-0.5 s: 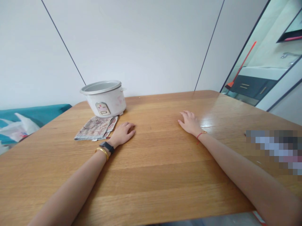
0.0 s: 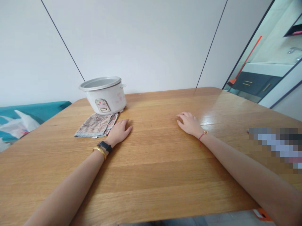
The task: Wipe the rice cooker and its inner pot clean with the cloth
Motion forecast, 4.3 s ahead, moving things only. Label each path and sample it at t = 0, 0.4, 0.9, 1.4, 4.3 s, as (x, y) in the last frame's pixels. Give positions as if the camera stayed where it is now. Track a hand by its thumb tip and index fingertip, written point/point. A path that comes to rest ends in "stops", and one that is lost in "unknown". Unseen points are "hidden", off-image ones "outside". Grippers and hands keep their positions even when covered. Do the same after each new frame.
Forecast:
left hand: (131, 127)/(129, 121) (131, 127)/(129, 122) (131, 127)/(129, 120) (131, 127)/(129, 120) (207, 181)/(200, 171)

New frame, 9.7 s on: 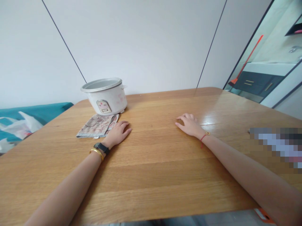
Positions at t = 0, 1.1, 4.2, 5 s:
metal inner pot: (102, 85) (102, 85) (102, 85) (152, 81)
checked pink cloth: (98, 126) (98, 126) (103, 125) (174, 127)
left hand: (131, 129)/(129, 124) (131, 129)/(130, 125) (102, 121)/(99, 127) (139, 80)/(136, 83)
right hand: (176, 123)/(177, 119) (176, 123)/(177, 119) (163, 121)/(161, 112) (168, 81)/(172, 83)

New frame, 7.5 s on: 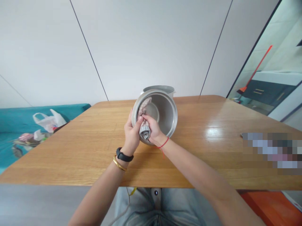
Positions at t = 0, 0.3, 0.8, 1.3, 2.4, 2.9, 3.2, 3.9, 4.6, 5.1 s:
metal inner pot: (155, 117) (160, 120) (153, 119) (159, 117) (162, 120) (151, 115) (157, 113) (152, 127) (147, 113) (147, 118)
checked pink cloth: (144, 119) (141, 112) (168, 97) (152, 137) (156, 121) (190, 112) (184, 116) (158, 113) (173, 121) (171, 98)
left hand: (142, 117)/(140, 112) (140, 119)/(140, 116) (140, 125)/(137, 121) (143, 124)/(140, 121) (150, 123)/(147, 118) (138, 122)/(135, 120) (150, 130)/(134, 107) (147, 123)/(140, 132) (129, 116)/(138, 112) (128, 119)/(135, 118)
right hand: (140, 114)/(133, 112) (138, 117)/(134, 103) (170, 109)/(167, 96) (146, 125)/(135, 124) (150, 121)/(144, 118) (185, 108)/(183, 103) (177, 117)/(181, 110) (149, 122)/(149, 112) (154, 130)/(154, 120) (164, 94)/(162, 94)

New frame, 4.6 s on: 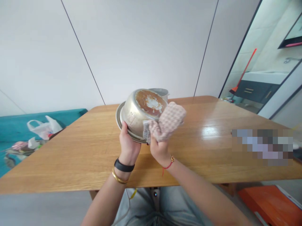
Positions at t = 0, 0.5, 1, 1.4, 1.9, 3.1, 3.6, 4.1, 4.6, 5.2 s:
white rice cooker: (161, 94) (161, 94) (161, 94) (161, 94) (161, 94) hidden (144, 106) (149, 110) (151, 110) (149, 111)
metal inner pot: (142, 115) (142, 120) (140, 116) (162, 120) (194, 103) (189, 103) stops
checked pink cloth: (166, 122) (162, 100) (156, 144) (168, 148) (168, 148) (157, 135) (160, 114) (161, 116) (142, 112) (163, 88)
left hand: (125, 119)/(134, 114) (124, 122)/(130, 121) (139, 133)/(139, 137) (157, 137)/(157, 140) (142, 132)/(141, 121) unknown
right hand: (149, 131)/(149, 122) (157, 97)/(156, 97) (162, 122)/(163, 124) (188, 113)/(184, 119) (204, 106)/(205, 103) (149, 149)/(151, 131) (167, 121)/(160, 114) (152, 123)/(152, 123) (138, 106)/(133, 106) (162, 101)/(158, 91)

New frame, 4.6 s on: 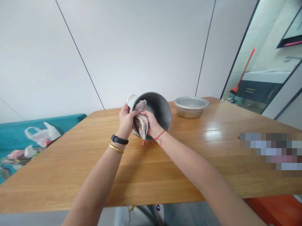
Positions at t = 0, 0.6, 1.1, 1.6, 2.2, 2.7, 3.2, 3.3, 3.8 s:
checked pink cloth: (142, 119) (164, 92) (164, 118) (156, 110) (171, 119) (173, 116) (173, 111) (175, 112) (168, 119)
left hand: (139, 111)/(137, 102) (136, 116)/(134, 104) (140, 117)/(137, 104) (140, 118)/(137, 105) (141, 118)/(138, 106) (131, 108)/(127, 107) unknown
right hand: (138, 111)/(133, 111) (163, 105)/(158, 95) (159, 123)/(158, 124) (156, 112)/(151, 104) (160, 125)/(160, 128) (176, 121)/(173, 111) (167, 123)/(170, 111) (173, 119)/(176, 108) (162, 131)/(163, 118)

